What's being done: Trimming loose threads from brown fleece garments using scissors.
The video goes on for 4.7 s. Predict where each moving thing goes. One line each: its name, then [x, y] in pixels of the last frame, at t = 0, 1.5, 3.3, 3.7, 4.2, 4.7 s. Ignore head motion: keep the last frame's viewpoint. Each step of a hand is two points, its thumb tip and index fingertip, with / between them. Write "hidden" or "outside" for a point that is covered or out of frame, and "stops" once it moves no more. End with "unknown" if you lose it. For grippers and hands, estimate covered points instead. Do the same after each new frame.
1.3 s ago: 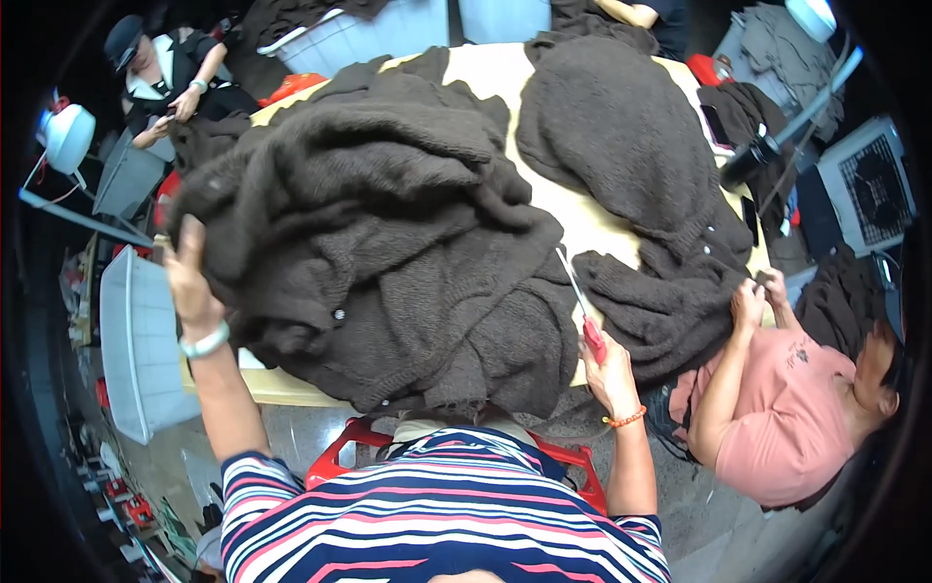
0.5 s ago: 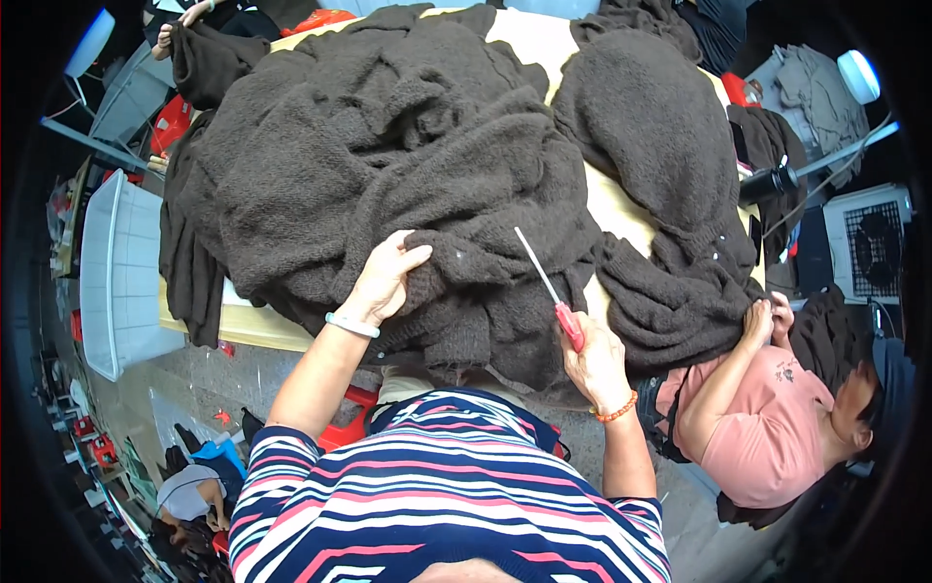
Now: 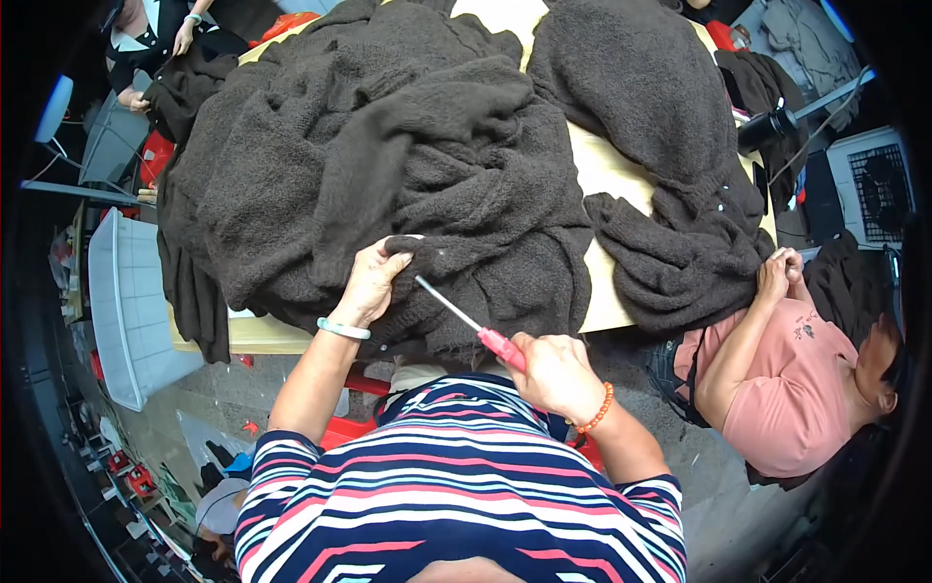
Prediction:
red-handled tool with long metal tip: [497, 344] [547, 339] [556, 335] [549, 331] [526, 350] [585, 323]
brown fleece cardigan: [400, 189] [407, 195] [406, 189] [408, 188] [405, 192] [357, 203]
left hand: [411, 254]/[416, 237] [477, 302]/[477, 252] [481, 249]/[483, 241] [473, 260]/[483, 247] [481, 260]/[494, 235] [399, 299]/[404, 262]
right hand: [513, 354]/[525, 349] [555, 352]/[562, 349] [562, 351]/[570, 352] [560, 348]/[567, 352] [542, 364]/[548, 365] [574, 336]/[583, 331]

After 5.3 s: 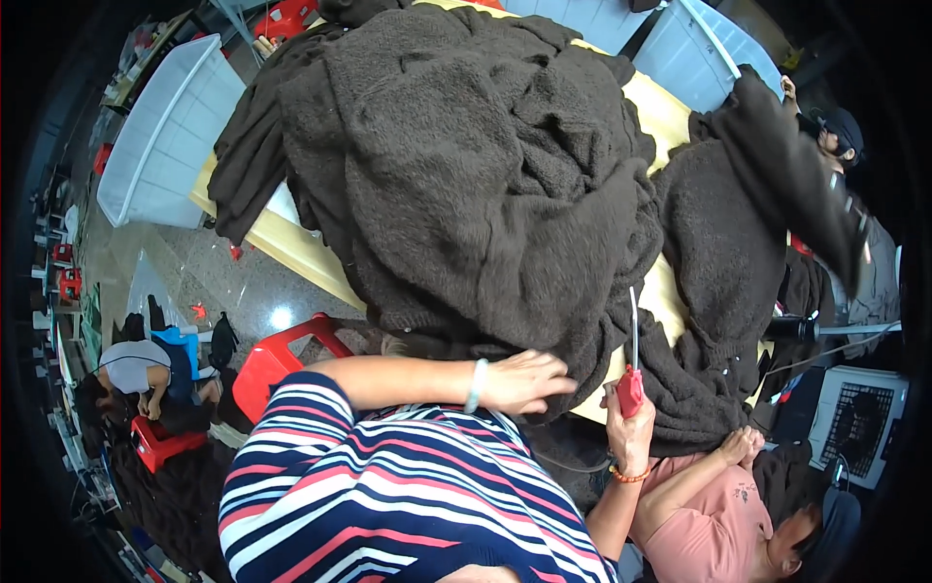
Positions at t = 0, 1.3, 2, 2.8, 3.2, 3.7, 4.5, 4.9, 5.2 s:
red-handled tool with long metal tip: [631, 386] [641, 317] [631, 226] [640, 361] [582, 340] [570, 417] [546, 407] [522, 409] [575, 407]
brown fleece cardigan: [481, 233] [518, 226] [499, 231] [530, 242] [509, 224] [503, 239] [499, 229] [516, 221] [496, 214]
left hand: [549, 399]/[568, 380] [473, 289]/[462, 260] [501, 312]/[496, 299] [552, 318]/[575, 277] [536, 317]/[560, 266] [526, 328]/[550, 298] [509, 336]/[533, 313] [499, 331]/[524, 309] [478, 341]/[518, 302]
right hand: [611, 389]/[611, 389] [614, 325]/[625, 316] [610, 243]/[621, 244] [621, 369]/[631, 365] [574, 358]/[587, 360] [562, 432]/[573, 432] [547, 423]/[557, 425] [528, 432]/[537, 435] [564, 424]/[573, 422]

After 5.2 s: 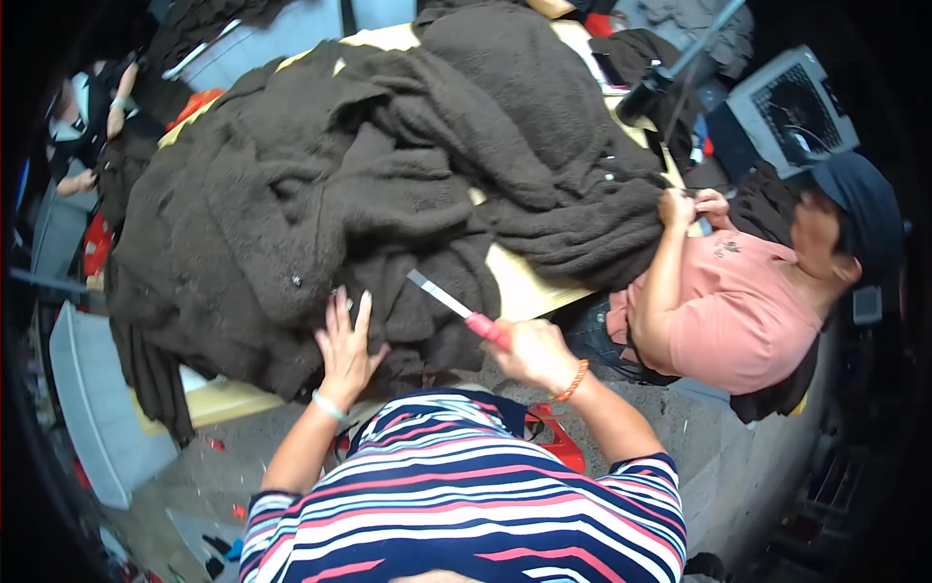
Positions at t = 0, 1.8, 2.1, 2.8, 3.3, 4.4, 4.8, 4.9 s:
red-handled tool with long metal tip: [484, 326] [390, 227] [370, 231] [390, 255] [455, 256] [451, 298] [405, 287] [424, 296]
brown fleece cardigan: [291, 255] [113, 488] [87, 397] hidden hidden hidden hidden hidden
brown fleece cardigan: hidden [251, 249] [251, 249] [251, 249] [291, 265] [311, 241] stops
right hand: [486, 348]/[497, 338] [382, 241]/[376, 235] [362, 246]/[358, 231] [389, 267]/[378, 260] [445, 273]/[442, 266] [453, 305]/[458, 298] [415, 300]/[428, 291] [432, 307]/[444, 298]

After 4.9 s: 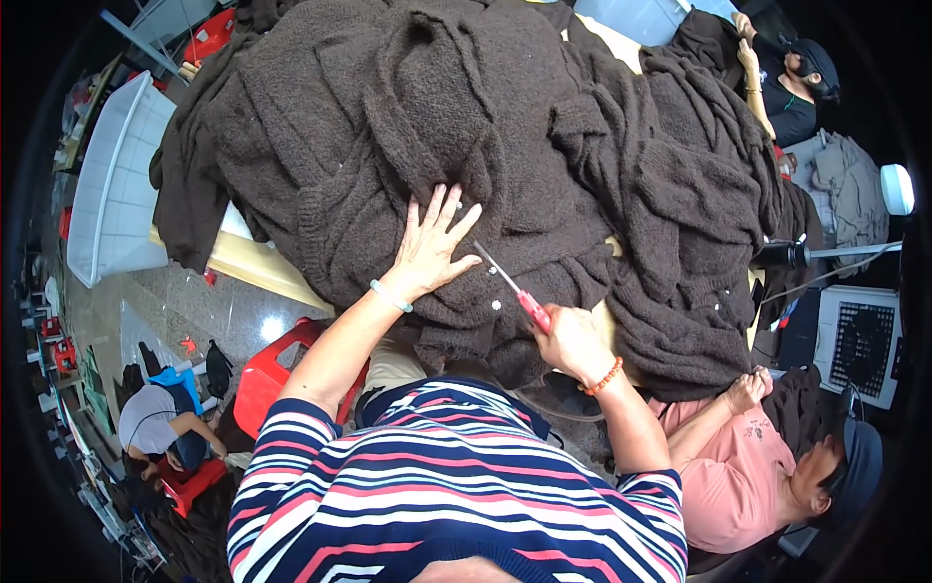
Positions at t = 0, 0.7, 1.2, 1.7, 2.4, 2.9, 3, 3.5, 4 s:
red-handled tool with long metal tip: [532, 309] [539, 367] [522, 361] [535, 378] [555, 330] [577, 321] [571, 318] [605, 248] [602, 258]
brown fleece cardigan: [451, 175] [449, 190] [445, 186] [444, 180] [439, 185] [424, 154] [398, 142] [408, 154] [426, 160]
left hand: [476, 260]/[482, 208] [482, 312]/[487, 289] [468, 293]/[482, 267] [465, 294]/[476, 273] [443, 249]/[456, 237] [307, 220]/[299, 190] [428, 266]/[433, 245] [542, 180]/[527, 163] [542, 198]/[539, 193]
right hand: [534, 324]/[546, 322] [544, 383]/[551, 384] [528, 377]/[534, 377] [539, 391]/[547, 387] [552, 339]/[560, 334] [569, 327]/[577, 329] [562, 324]/[570, 324] [587, 259]/[594, 271] [582, 274]/[582, 256]

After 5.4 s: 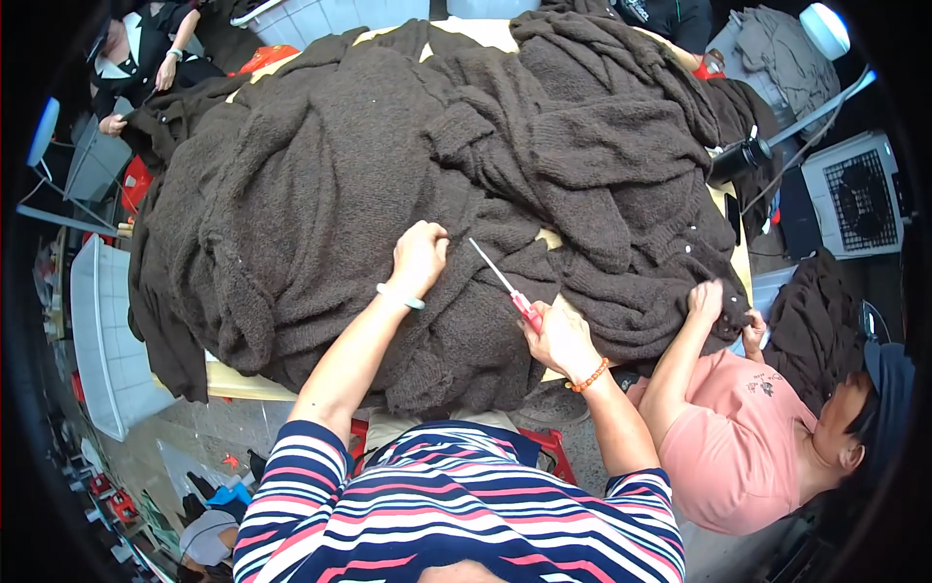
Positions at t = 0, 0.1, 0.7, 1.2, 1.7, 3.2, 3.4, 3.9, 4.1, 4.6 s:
red-handled tool with long metal tip: [524, 309] [519, 312] [513, 317] [517, 315] [516, 293] [440, 360] [450, 374] [516, 371] [538, 369] [585, 364]
brown fleece cardigan: [342, 219] [335, 219] [345, 216] [352, 204] [344, 206] [297, 227] [298, 265] [729, 398] [774, 375] [590, 143]
left hand: [447, 244]/[440, 230] [442, 239]/[438, 234] [426, 236]/[428, 232] [458, 228]/[435, 205] [446, 219]/[444, 213] [192, 300]/[188, 263] [99, 408]/[65, 248] unknown
right hand: [526, 321]/[532, 314] [523, 326]/[529, 323] [515, 333]/[523, 331] [519, 330]/[529, 330] [519, 309]/[525, 312] [472, 375]/[467, 363] [463, 393]/[463, 371] [587, 431]/[591, 414] [620, 383]/[622, 381] [571, 375]/[572, 369]

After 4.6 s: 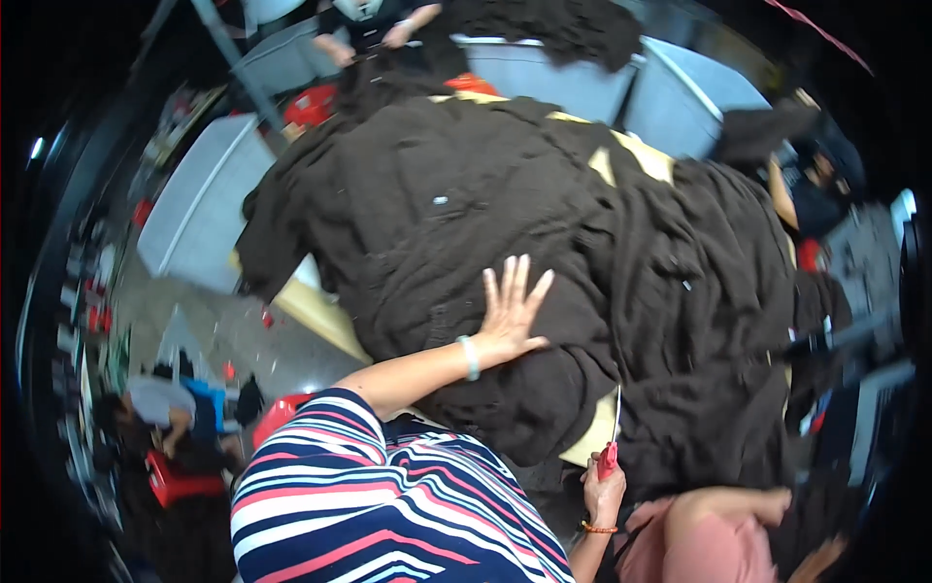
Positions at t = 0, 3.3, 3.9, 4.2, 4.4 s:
red-handled tool with long metal tip: [609, 459] [506, 293] [519, 333] [525, 328] [516, 329]
brown fleece cardigan: hidden [273, 428] [278, 441] [225, 461] hidden
left hand: [546, 346]/[556, 278] [285, 433]/[255, 424] [251, 467]/[249, 466] [186, 461]/[187, 464] [246, 355]/[244, 349]
right hand: [593, 462]/[595, 459] [493, 302]/[501, 312] [502, 347]/[511, 356] [507, 335]/[511, 342] [507, 340]/[513, 344]

